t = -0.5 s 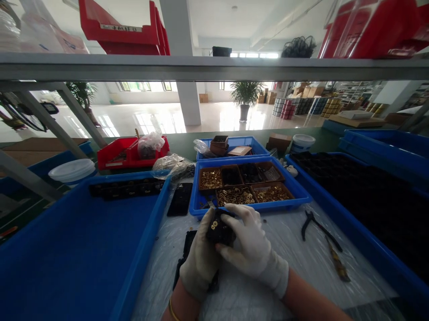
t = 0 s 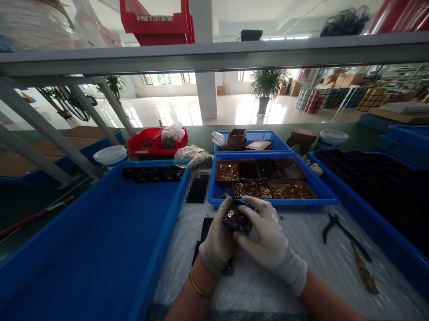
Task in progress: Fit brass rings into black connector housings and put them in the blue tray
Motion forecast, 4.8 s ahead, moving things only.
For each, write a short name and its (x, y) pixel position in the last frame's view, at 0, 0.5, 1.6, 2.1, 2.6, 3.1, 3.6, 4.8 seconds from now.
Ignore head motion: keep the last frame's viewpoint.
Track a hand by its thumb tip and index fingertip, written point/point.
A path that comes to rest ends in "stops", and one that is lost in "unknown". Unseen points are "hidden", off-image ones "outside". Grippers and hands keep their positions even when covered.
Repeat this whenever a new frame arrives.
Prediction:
black connector housing: (237, 218) (237, 216) (238, 215) (246, 210) (251, 211) (252, 211) (249, 211) (248, 223)
small brass ring: hidden hidden hidden (259, 210) (249, 219) (250, 219) (247, 216) hidden
left hand: (230, 204)/(233, 199) (232, 201)/(237, 199) (227, 195)/(240, 201) (232, 199)/(246, 195) (244, 207)/(250, 195) (247, 210)/(251, 196) (238, 203)/(246, 195) (246, 214)/(244, 204)
right hand: (239, 229)/(238, 209) (251, 214)/(247, 200) (283, 184)/(281, 184) (261, 209)/(260, 207) (257, 221)/(251, 223) (256, 223)/(254, 225) (257, 220)/(249, 219) (256, 223)/(249, 211)

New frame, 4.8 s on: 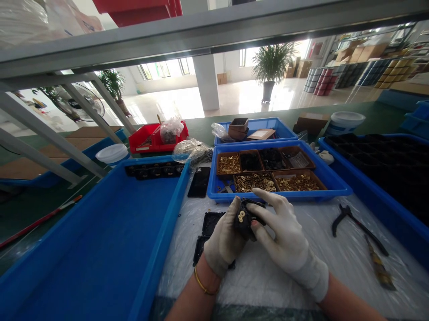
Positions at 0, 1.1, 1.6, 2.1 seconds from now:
black connector housing: (247, 219) (243, 218) (251, 222) (280, 232)
left hand: (246, 209)/(243, 198) (231, 198)/(250, 207) unknown
right hand: (256, 219)/(248, 206) (256, 222)/(246, 209) (259, 222)/(247, 212) (303, 211)/(285, 197)

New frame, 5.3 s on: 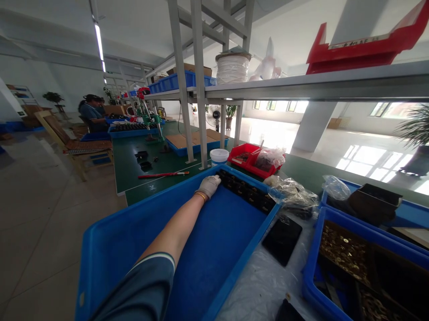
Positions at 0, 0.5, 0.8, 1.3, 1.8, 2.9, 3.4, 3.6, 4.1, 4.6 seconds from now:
left hand: (222, 187)/(221, 183) (223, 188)/(222, 183) (221, 190)/(220, 184) (210, 211)/(211, 208) outside outside outside outside outside outside

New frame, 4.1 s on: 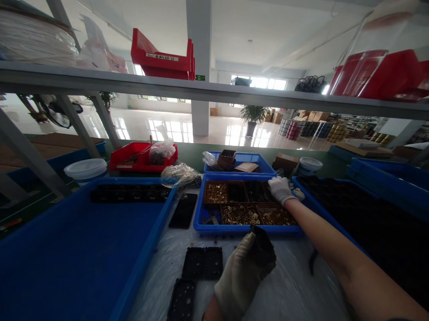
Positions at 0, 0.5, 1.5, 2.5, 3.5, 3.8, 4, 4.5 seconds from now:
black connector housing: (263, 248) (258, 243) (263, 247) (252, 238) (256, 240) (254, 240) (252, 238) (253, 244)
small metal contact: hidden (267, 201) (272, 241) hidden hidden hidden hidden hidden
left hand: (252, 233)/(260, 235) (248, 231)/(255, 226) (257, 240)/(263, 230) (246, 230)/(248, 220) (249, 235)/(253, 226) (247, 232)/(250, 224) (244, 230)/(247, 225) (243, 228)/(251, 227)
right hand: (266, 189)/(271, 186) (273, 199)/(271, 199) (279, 240)/(278, 242) (264, 211)/(259, 212) (256, 199)/(261, 196) (255, 198)/(260, 196) (257, 191)/(259, 193) (255, 229)/(252, 230)

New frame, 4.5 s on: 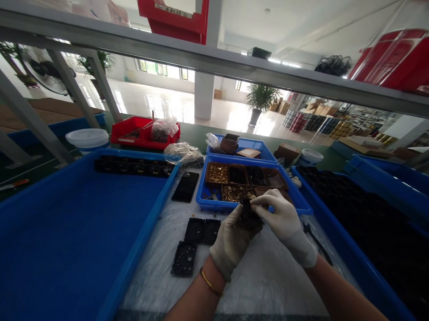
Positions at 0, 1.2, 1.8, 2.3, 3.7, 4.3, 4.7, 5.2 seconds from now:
small dark insert: hidden hidden hidden hidden (253, 186) (253, 204) (251, 207) hidden
left hand: (242, 204)/(250, 204) (243, 205)/(252, 203) (245, 206)/(251, 201) (245, 207)/(251, 202) (240, 202)/(244, 198) (248, 208)/(253, 199) (244, 206)/(249, 200) (240, 204)/(246, 199)
right hand: (255, 205)/(251, 206) (253, 206)/(250, 207) (253, 207)/(250, 207) (253, 206)/(251, 208) (253, 184)/(250, 184) (253, 204)/(255, 202) (256, 208)/(252, 209) (254, 207)/(248, 202)

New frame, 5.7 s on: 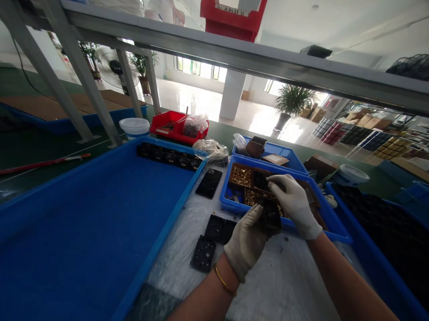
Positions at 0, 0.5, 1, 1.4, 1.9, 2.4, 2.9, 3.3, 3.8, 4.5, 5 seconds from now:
black connector housing: (270, 217) (268, 213) (268, 213) (268, 214) (264, 216) (265, 221) (265, 215) (242, 197) (247, 201) (280, 220) (282, 221)
small brass fitting: hidden hidden hidden hidden (272, 196) (268, 202) (264, 210) (236, 197) (241, 199) hidden hidden
small brass ring: hidden hidden hidden hidden hidden hidden hidden hidden (266, 195) (281, 224) (281, 227)
left hand: (262, 206)/(268, 203) (259, 204)/(268, 201) (259, 203)/(266, 201) (259, 204)/(264, 203) (256, 202)/(264, 201) (260, 206)/(268, 207) (261, 203)/(267, 203) (230, 191)/(240, 187) (236, 191)/(244, 190) (286, 235)/(276, 203) (290, 242)/(281, 206)
right hand: (270, 183)/(267, 182) (241, 172)/(245, 172) (237, 173)/(242, 173) (243, 167)/(246, 169) (274, 195)/(272, 197) (269, 214)/(268, 219) (277, 212)/(268, 213) (270, 203)/(263, 201) (269, 197)/(267, 197) (285, 227)/(281, 226) (285, 232)/(280, 232)

